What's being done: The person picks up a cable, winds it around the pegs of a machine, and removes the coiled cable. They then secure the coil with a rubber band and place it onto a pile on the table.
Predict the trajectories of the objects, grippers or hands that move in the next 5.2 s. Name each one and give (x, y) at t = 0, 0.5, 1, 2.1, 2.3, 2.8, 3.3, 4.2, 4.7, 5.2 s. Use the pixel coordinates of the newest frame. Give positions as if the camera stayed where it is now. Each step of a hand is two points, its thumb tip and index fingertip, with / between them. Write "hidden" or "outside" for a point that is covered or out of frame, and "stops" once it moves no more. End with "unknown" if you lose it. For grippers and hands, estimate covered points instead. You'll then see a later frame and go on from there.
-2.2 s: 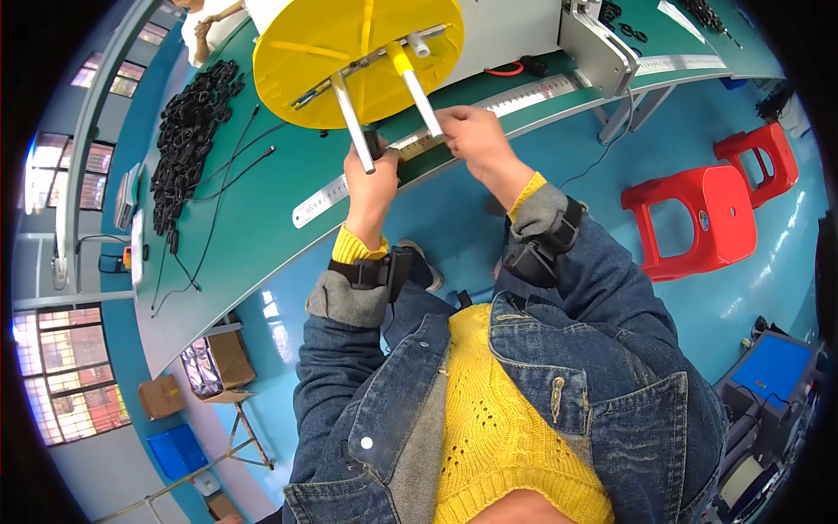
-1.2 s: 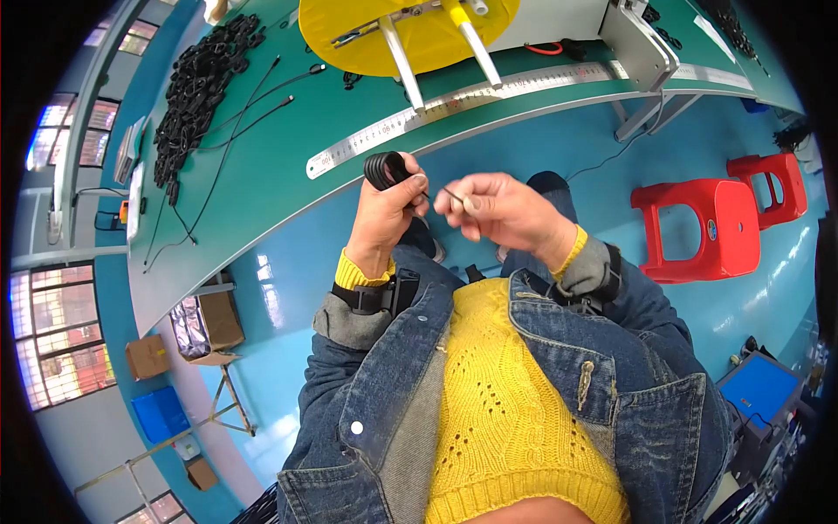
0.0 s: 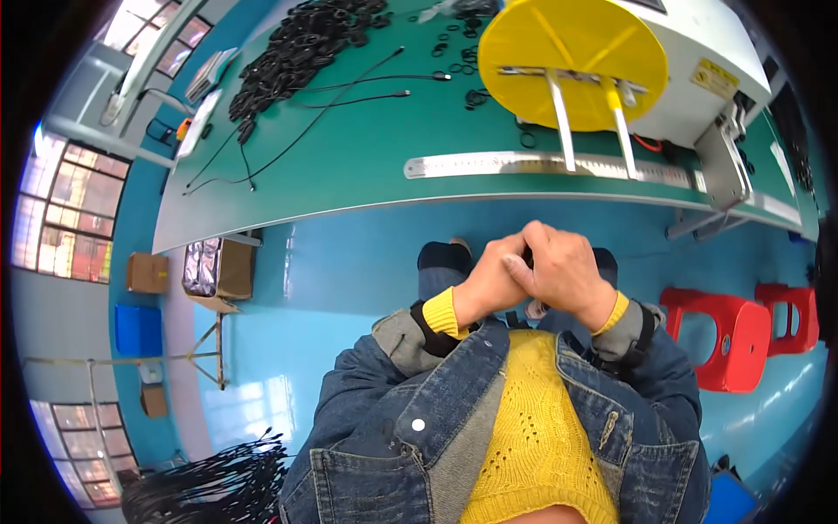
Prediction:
black cable: (526, 255) (434, 191) hidden hidden hidden hidden hidden hidden hidden hidden
black cable: (295, 141) (295, 141) (293, 151) (428, 169) (429, 165) (393, 183) (418, 153) (585, 103) (576, 103) (584, 135)
left hand: (547, 268)/(541, 248) (446, 218)/(442, 219) (368, 77)/(358, 77) (551, 139)/(554, 131) (553, 104)/(552, 97) (544, 83)/(541, 78) (527, 97)/(522, 86) (587, 136)/(600, 105) (588, 142)/(572, 82) (580, 153)/(576, 104)
right hand: (509, 263)/(528, 239) (519, 257)/(524, 261) (535, 271)/(539, 267) (645, 177)/(650, 157) (621, 141)/(627, 131) (618, 129)/(623, 132) (600, 217)/(600, 217) (601, 156)/(607, 148) (585, 147)/(619, 90) (585, 152)/(622, 111)

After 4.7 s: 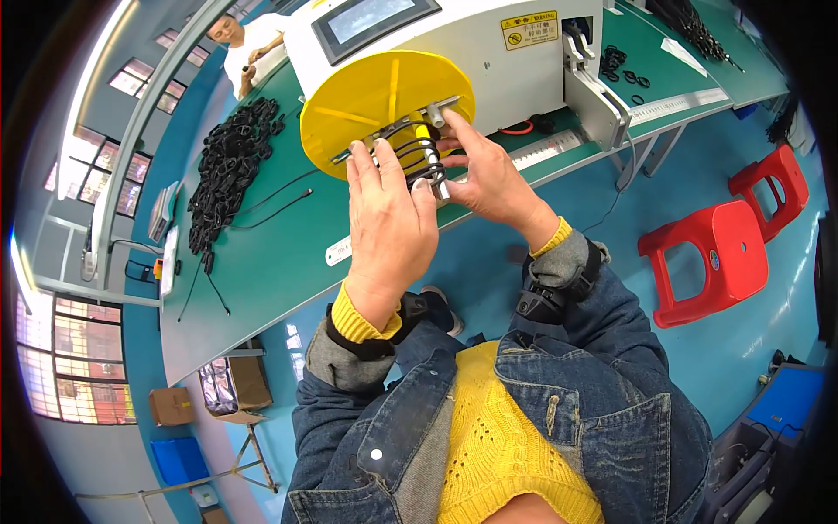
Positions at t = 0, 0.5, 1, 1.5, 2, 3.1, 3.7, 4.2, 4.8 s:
black cable: (411, 149) (429, 172) (452, 222) (453, 301) (462, 306) (404, 266) (455, 281) (441, 307) (445, 301)
black rubber band: hidden hidden hidden hidden hidden (429, 281) (459, 308) (438, 301) hidden
left hand: (420, 184)/(382, 144) (423, 194)/(397, 159) (444, 241)/(428, 222) (463, 273)/(481, 282) (474, 318)/(473, 322) (427, 270)/(431, 269) (468, 297)/(464, 284) (429, 300)/(463, 303) (471, 324)/(466, 313)
right hand: (433, 184)/(443, 113) (431, 189)/(439, 137) (456, 225)/(460, 196) (455, 277)/(462, 264) (461, 306)/(458, 290) (436, 289)/(432, 296) (457, 296)/(440, 264) (446, 281)/(450, 266) (452, 293)/(460, 280)

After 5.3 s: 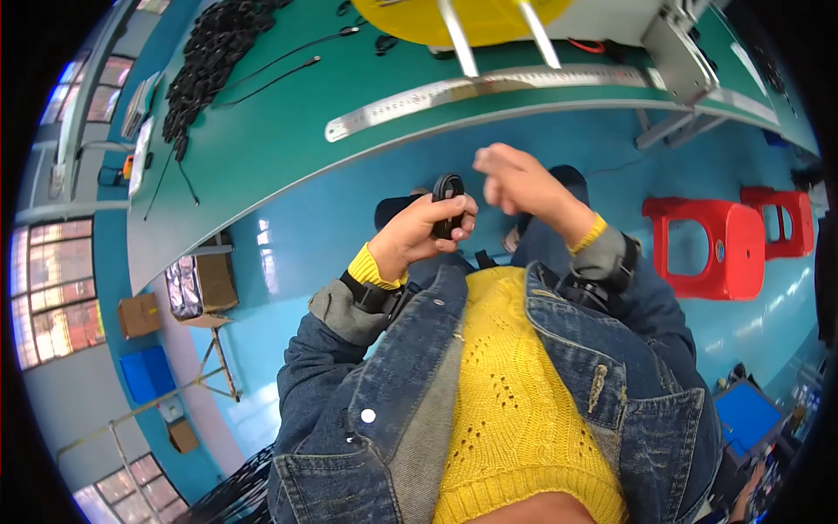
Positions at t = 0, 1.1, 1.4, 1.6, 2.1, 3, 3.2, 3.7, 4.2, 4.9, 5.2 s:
black cable: (229, 103) (208, 115) (292, 155) (323, 153) (329, 94) (427, 6) (463, 10) (492, 8) (498, 12) (495, 7) (494, 2)
coiled black cable: hidden hidden (197, 112) (215, 105) (225, 102) (254, 107) (315, 137) (441, 185) stops
left hand: (467, 207)/(474, 211) (272, 100)/(271, 93) (402, 155)/(405, 140) (472, 160)/(480, 147) (461, 19)/(456, 14) (419, 22)/(415, 5) (434, 34)/(430, 12) (409, 30)/(415, 9) (452, 41)/(452, 20) (444, 24)/(441, 3) (468, 48)/(465, 25)
right hand: (472, 169)/(489, 180) (513, 209)/(515, 211) (520, 160)/(531, 113) (550, 157)/(560, 119) (538, 41)/(550, 42) (553, 132)/(559, 140) (557, 144)/(562, 147) (460, 142)/(461, 139) (568, 109)/(558, 113) (558, 19)/(551, 10) (533, 30)/(527, 12)

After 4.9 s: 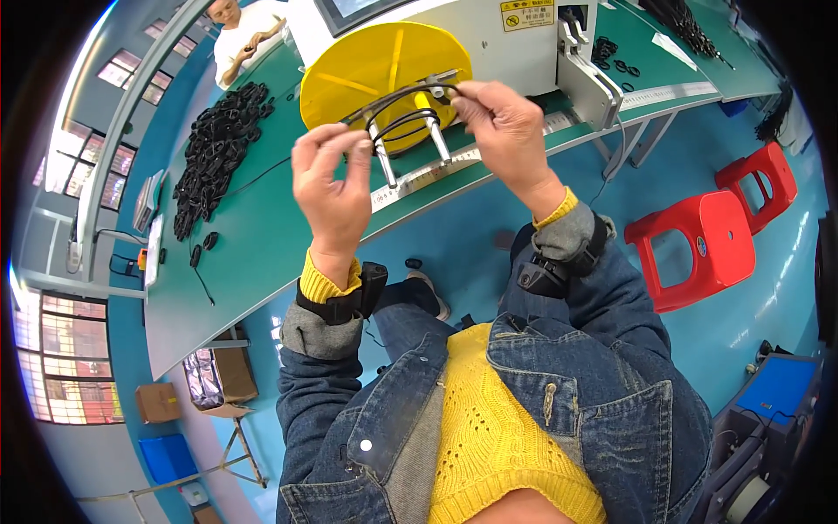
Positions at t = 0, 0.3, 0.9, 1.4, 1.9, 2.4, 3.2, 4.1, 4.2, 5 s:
black cable: (399, 118) (391, 120) (399, 131) (403, 125) (402, 128) (424, 262) (395, 230) (411, 229) (404, 228) (392, 221)
left hand: (367, 144)/(361, 128) (383, 161)/(377, 144) (350, 181)/(348, 174) (369, 170)/(370, 160) (388, 138)/(386, 126) (397, 203)/(416, 211) (374, 132)/(385, 124) (363, 145)/(367, 152) (365, 144)/(369, 148) (360, 153)/(364, 145)
right hand: (454, 106)/(448, 98) (426, 129)/(416, 118) (436, 137)/(435, 125) (462, 139)/(457, 114) (431, 132)/(415, 123) (463, 263)/(447, 240) (458, 115)/(453, 100) (482, 318)/(476, 286) (487, 298)/(491, 271) (526, 284)/(527, 273)

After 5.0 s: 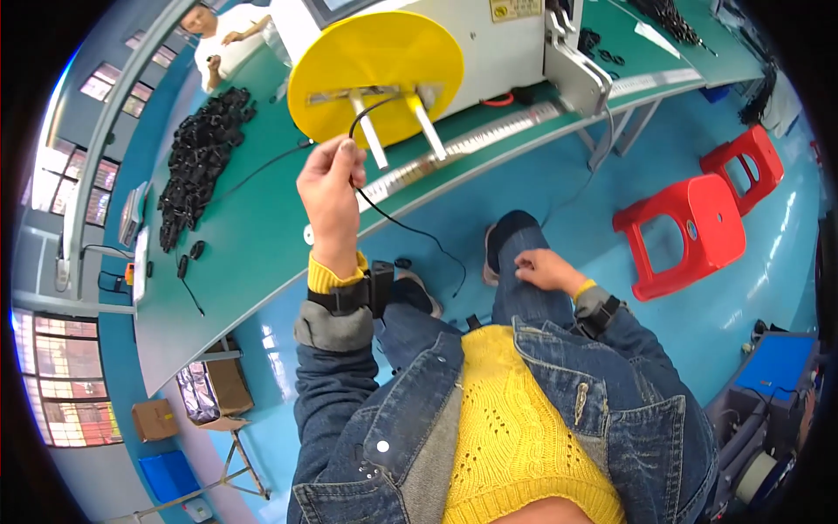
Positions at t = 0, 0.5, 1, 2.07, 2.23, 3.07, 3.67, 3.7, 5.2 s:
black cable: (382, 214) (387, 123) (407, 117) (412, 128) (414, 128) (443, 267) (461, 280) (461, 275) (395, 269)
left hand: (347, 144)/(351, 137) (360, 158)/(358, 146) (398, 120)/(393, 97) (408, 137)/(389, 125) (414, 143)/(394, 139) (470, 261)/(467, 274) (482, 274)/(478, 299) (482, 275)/(480, 301) (410, 277)/(419, 278)
right hand: (519, 274)/(519, 263) (520, 272)/(522, 261) (475, 172)/(475, 155) (404, 153)/(421, 97) (411, 148)/(429, 110) (458, 248)/(457, 231) (461, 270)/(458, 254) (461, 268)/(457, 251) (500, 122)/(501, 113)

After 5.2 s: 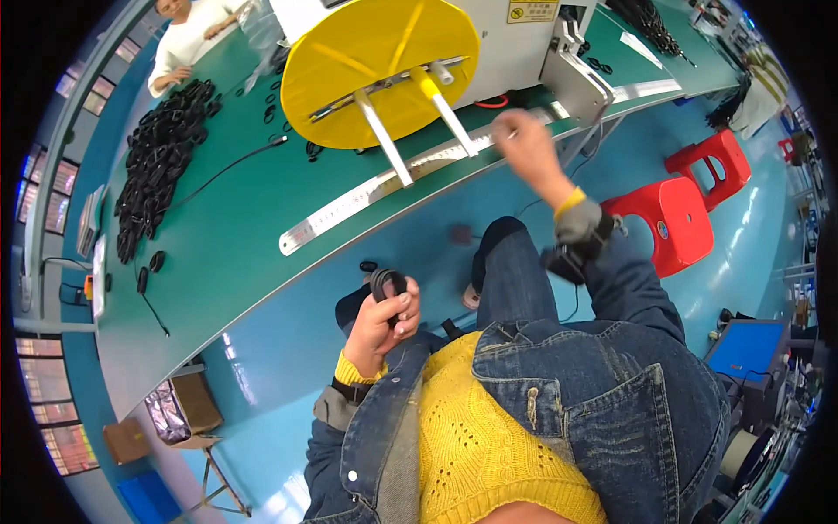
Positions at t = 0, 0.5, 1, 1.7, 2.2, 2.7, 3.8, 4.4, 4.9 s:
black cable: (388, 286) (386, 165) (352, 173) (365, 232) (435, 275) (417, 272) (437, 279) (422, 324) hidden
black rubber band: hidden hidden (445, 136) (426, 269) (450, 286) (417, 269) hidden hidden hidden
left hand: (405, 294)/(413, 294) (415, 155)/(414, 156) (378, 167)/(373, 166) (403, 235)/(393, 224) (456, 302)/(453, 291) (415, 270)/(437, 264) (460, 301)/(457, 299) (431, 326)/(426, 335) (138, 331)/(146, 316)
right hand: (495, 129)/(495, 119) (431, 169)/(424, 160) (454, 138)/(449, 142) (436, 268)/(427, 273) (450, 283)/(420, 258) (451, 261)/(450, 247) (441, 275)/(443, 264) (399, 308)/(421, 312) (381, 337)/(397, 336)

